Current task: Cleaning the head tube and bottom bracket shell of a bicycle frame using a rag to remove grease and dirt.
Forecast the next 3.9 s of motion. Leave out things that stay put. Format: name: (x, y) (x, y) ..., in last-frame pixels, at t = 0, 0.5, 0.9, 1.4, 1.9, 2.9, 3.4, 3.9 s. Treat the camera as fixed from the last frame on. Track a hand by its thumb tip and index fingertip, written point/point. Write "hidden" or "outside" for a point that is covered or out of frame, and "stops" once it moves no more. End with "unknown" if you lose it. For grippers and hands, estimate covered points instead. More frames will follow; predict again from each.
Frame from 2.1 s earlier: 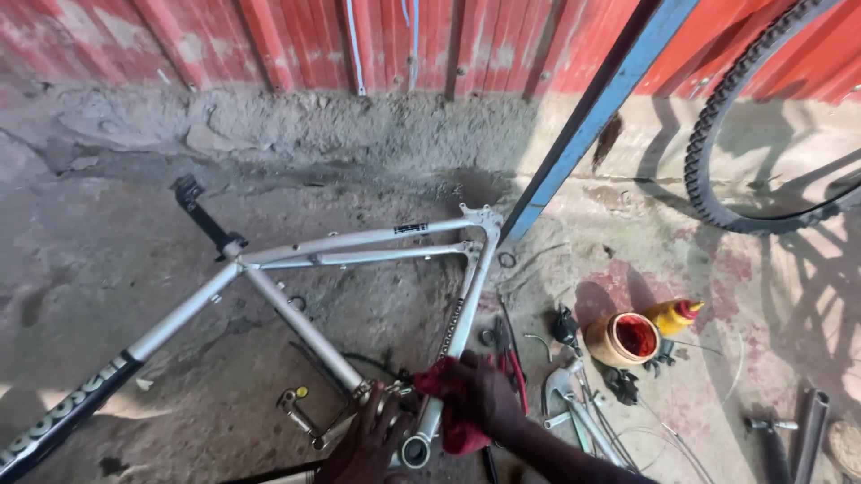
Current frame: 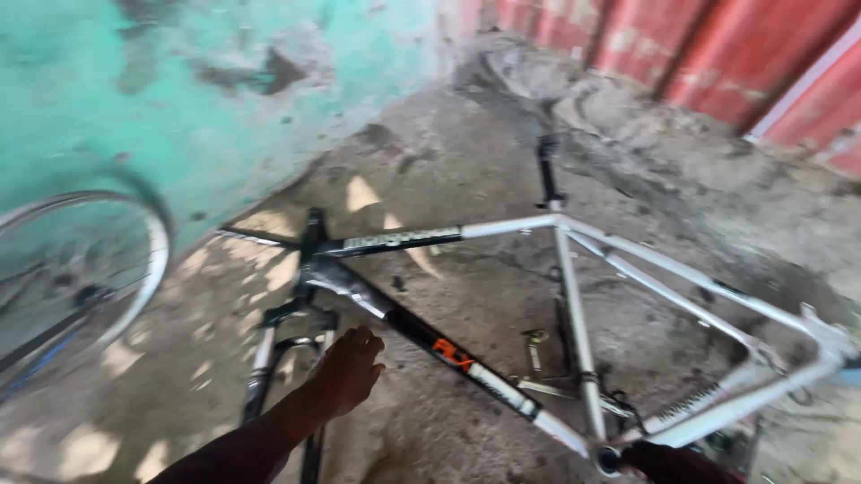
silver and black bicycle frame with fork: hidden hidden (479, 360) (530, 290) (476, 290) (474, 241) (510, 207) (517, 185)
left hand: (378, 369)/(377, 350) (305, 461)/(275, 459) (266, 473)/(264, 466) (215, 446)/(247, 433) (224, 321)/(213, 331) (183, 259)/(191, 256) (377, 209)/(397, 224) (408, 215)/(430, 215)

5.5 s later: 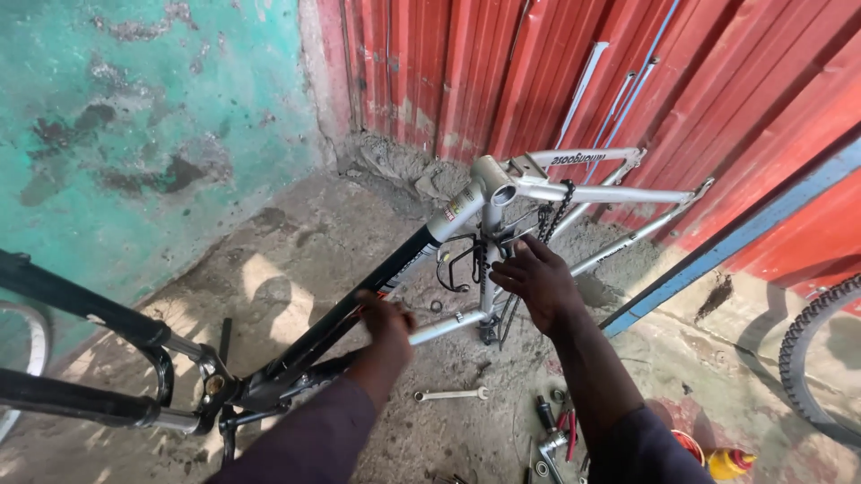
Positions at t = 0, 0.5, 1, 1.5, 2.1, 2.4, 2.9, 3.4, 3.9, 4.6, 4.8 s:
silver and black bicycle frame with fork: (406, 258) (406, 258) (406, 258) (406, 258) (406, 258) (406, 258) (406, 258) (440, 238) (440, 245) stops
left hand: (363, 296)/(381, 306) (556, 298)/(563, 284) (693, 427)/(694, 418) (641, 437)/(639, 438) (622, 451)/(618, 449) (598, 434)/(596, 430) (518, 328)/(510, 308) (452, 293)/(420, 248) (456, 299)/(418, 256) stops
right hand: (521, 246)/(518, 241) (721, 273)/(722, 271) outside/(734, 460) outside/(709, 456) (686, 483)/(700, 464) (692, 469)/(716, 442) (653, 337)/(652, 300) (524, 247)/(529, 209) (532, 244)/(524, 202) (507, 250)/(526, 204) (498, 248)/(519, 202)

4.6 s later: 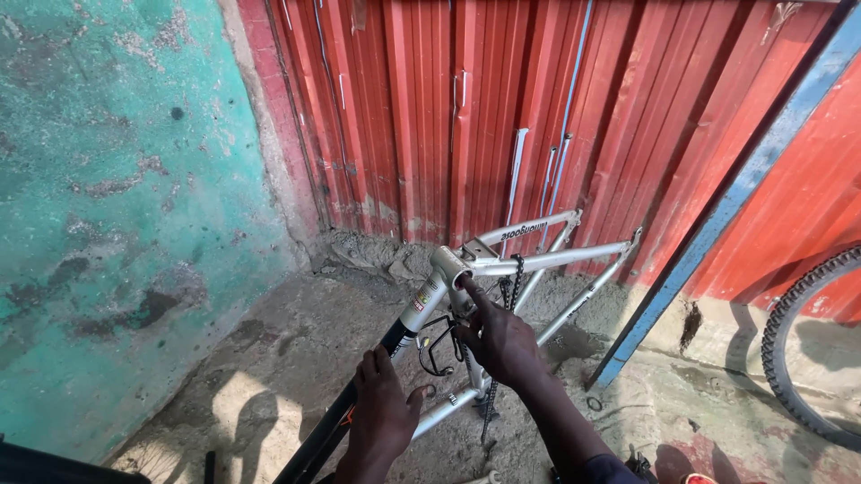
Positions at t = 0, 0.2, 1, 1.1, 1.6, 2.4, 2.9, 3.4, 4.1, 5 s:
silver and black bicycle frame with fork: (398, 336) (397, 332) (387, 339) (385, 336) (384, 340) (392, 341) (393, 339) (377, 341) (388, 339) (381, 345)
left hand: (422, 388)/(378, 349) (422, 388)/(380, 349) (417, 383)/(374, 351) (416, 384)/(374, 352) (417, 385)/(377, 351) (417, 385)/(367, 358) (423, 392)/(368, 360) (421, 394)/(365, 361) (426, 396)/(371, 355) outside
right hand: (460, 325)/(468, 276) (449, 325)/(460, 277) (503, 288)/(464, 281) (511, 290)/(467, 280) (474, 277)/(445, 290) (499, 301)/(453, 274) (423, 342)/(449, 285) (485, 294)/(481, 288) (457, 329)/(461, 289) (421, 334)/(439, 321)

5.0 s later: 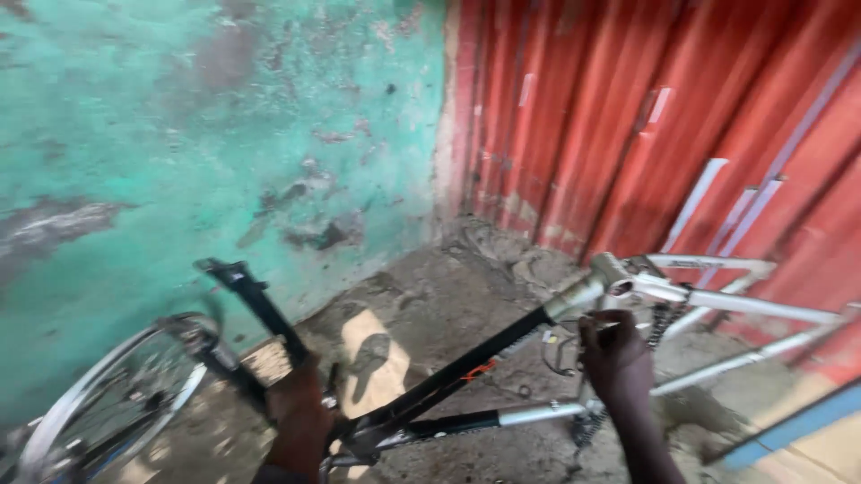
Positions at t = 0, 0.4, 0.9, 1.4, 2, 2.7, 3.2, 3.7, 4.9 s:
silver and black bicycle frame with fork: (511, 336) (527, 339) (514, 347) (479, 347) (481, 329) (491, 331) (496, 323) (487, 323) (563, 388)
left hand: (320, 375)/(308, 385) (247, 333)/(211, 358) (237, 360)/(234, 375) (177, 379)/(176, 396) (405, 333)/(401, 320) (508, 365)/(489, 325) (508, 362)/(482, 318) (506, 369)/(482, 319) outside
right hand: (584, 331)/(602, 326) (616, 344)/(619, 355) (605, 342)/(593, 345) (592, 334)/(567, 358) (568, 337)/(582, 317) (601, 340)/(592, 311) (566, 335)/(571, 304) (626, 326)/(608, 292) outside

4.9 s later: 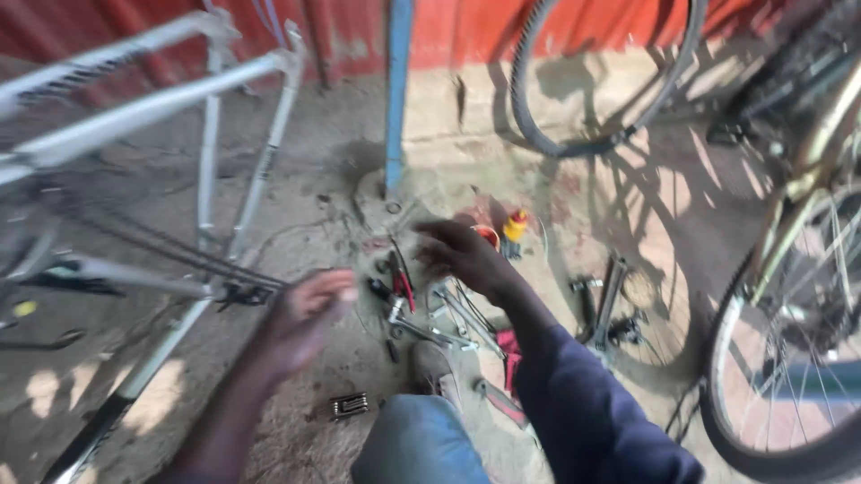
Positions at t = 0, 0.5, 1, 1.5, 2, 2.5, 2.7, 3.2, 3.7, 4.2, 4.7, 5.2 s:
red rag: (510, 358) (517, 322) (391, 306) (412, 316) (479, 319) (489, 302) (489, 302) (489, 302) hidden hidden hidden hidden
black bottom bracket cartridge: (378, 288) (378, 288) (378, 288) (378, 288) (378, 288) (361, 298) (353, 303) (329, 317) (193, 316) (87, 298) (90, 282) (107, 287)
left hand: (345, 304)/(345, 281) (448, 375)/(454, 372) (381, 312)/(388, 313) (403, 313)/(424, 308) (402, 336)/(410, 333) (380, 286)/(381, 282) (379, 296)/(376, 290) (331, 310)/(328, 303) (145, 324)/(173, 312) outside/(47, 305) outside outside
right hand: (424, 255)/(419, 243) (519, 342)/(517, 321) (402, 335)/(389, 337) (426, 335)/(418, 330) (499, 313)/(500, 302) (408, 330)/(401, 323) (435, 359)/(430, 353) (430, 311)/(415, 319) (187, 310)/(186, 306) (83, 351)/(77, 307) (83, 339)/(81, 302) (95, 345)/(93, 308)

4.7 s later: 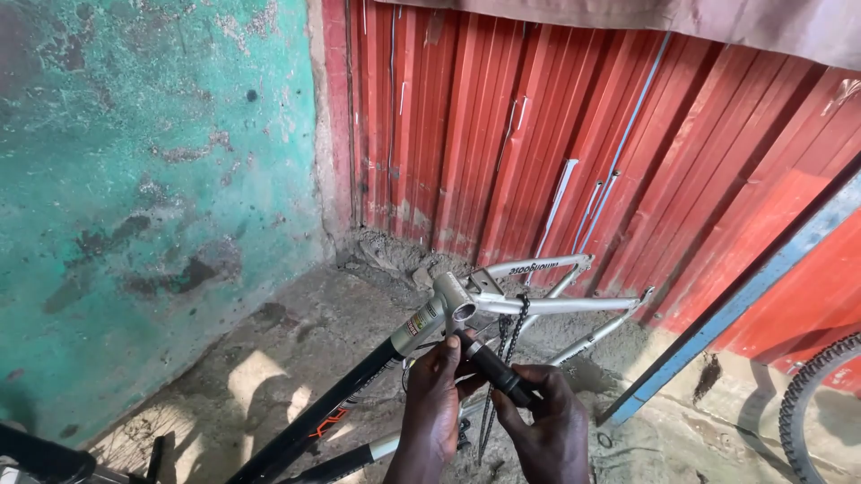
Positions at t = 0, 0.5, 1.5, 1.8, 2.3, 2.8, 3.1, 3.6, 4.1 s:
silver and black bicycle frame with fork: (381, 356) (381, 356) (381, 356) (381, 356) (430, 328) (434, 331) stops
black bottom bracket cartridge: (494, 368) (504, 379) (500, 364) (507, 355) (506, 348) (494, 340) (488, 333) stops
left hand: (456, 339)/(476, 345) (464, 349)/(478, 350) (479, 351)/(495, 351) (459, 354)/(475, 356) (442, 347)/(427, 325) (455, 352)/(429, 328) stops
right hand: (494, 404)/(513, 382) (505, 415)/(520, 390) (508, 398)/(520, 379) (509, 389)/(528, 374) (499, 374)/(520, 356) (486, 365)/(506, 349) (474, 349)/(495, 333) (467, 338)/(490, 316) (476, 326)/(489, 330)

